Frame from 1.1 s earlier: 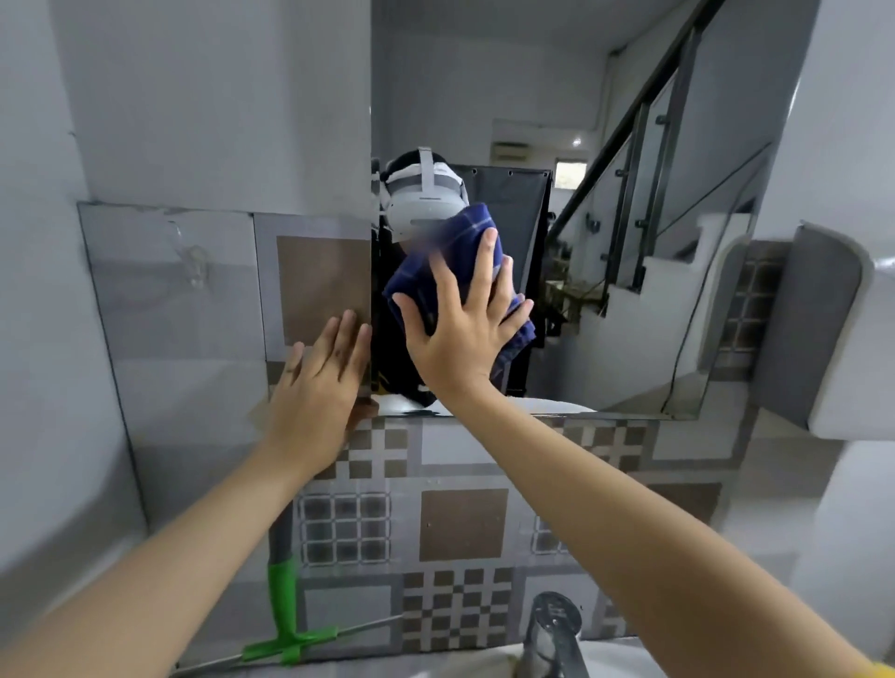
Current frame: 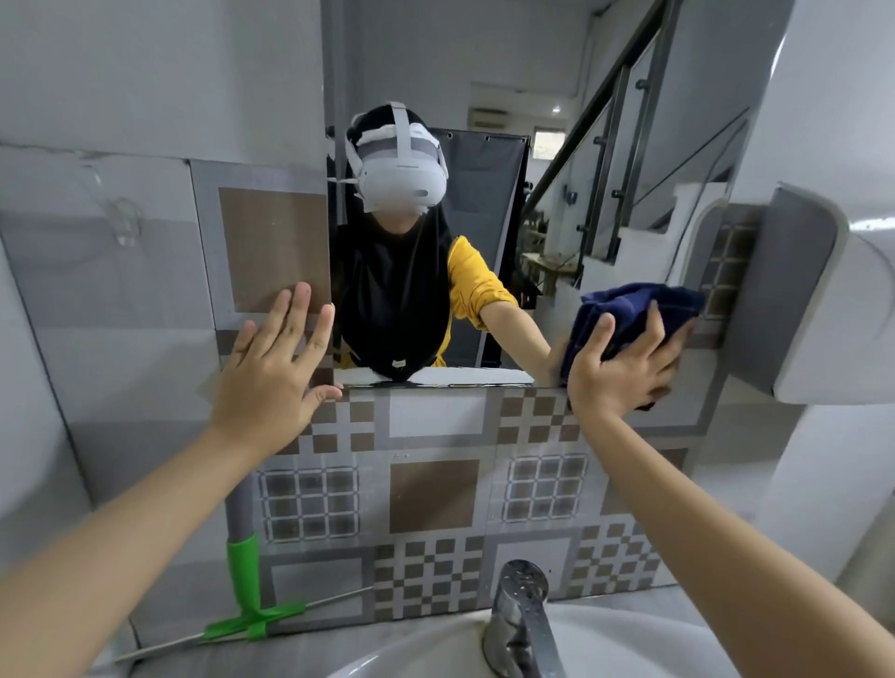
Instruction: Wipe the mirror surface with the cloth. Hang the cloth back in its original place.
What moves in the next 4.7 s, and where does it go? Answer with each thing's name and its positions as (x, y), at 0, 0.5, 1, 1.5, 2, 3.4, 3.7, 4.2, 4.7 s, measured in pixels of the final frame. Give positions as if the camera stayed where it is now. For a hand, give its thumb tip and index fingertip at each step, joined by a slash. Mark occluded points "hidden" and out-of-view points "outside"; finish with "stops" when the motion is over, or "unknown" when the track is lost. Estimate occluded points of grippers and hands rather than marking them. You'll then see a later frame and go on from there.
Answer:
blue plaid cloth: (632, 333) (490, 336) (372, 336) (360, 364) (285, 429) (119, 259) (117, 272) (103, 283) (118, 285)
left hand: (334, 396)/(323, 308) (344, 392)/(342, 309) (267, 383)/(255, 296) (320, 333)/(333, 303) (299, 342)/(305, 314) outside/(59, 150) outside/(60, 173) (33, 198)/(77, 149) (73, 212)/(75, 158)
right hand: (608, 316)/(647, 304) (445, 331)/(494, 304) (343, 356)/(342, 324) (362, 389)/(354, 359) (329, 412)/(312, 355) (166, 178)/(116, 158) (186, 207)/(144, 220) (150, 232)/(110, 170) (99, 206)/(107, 166)

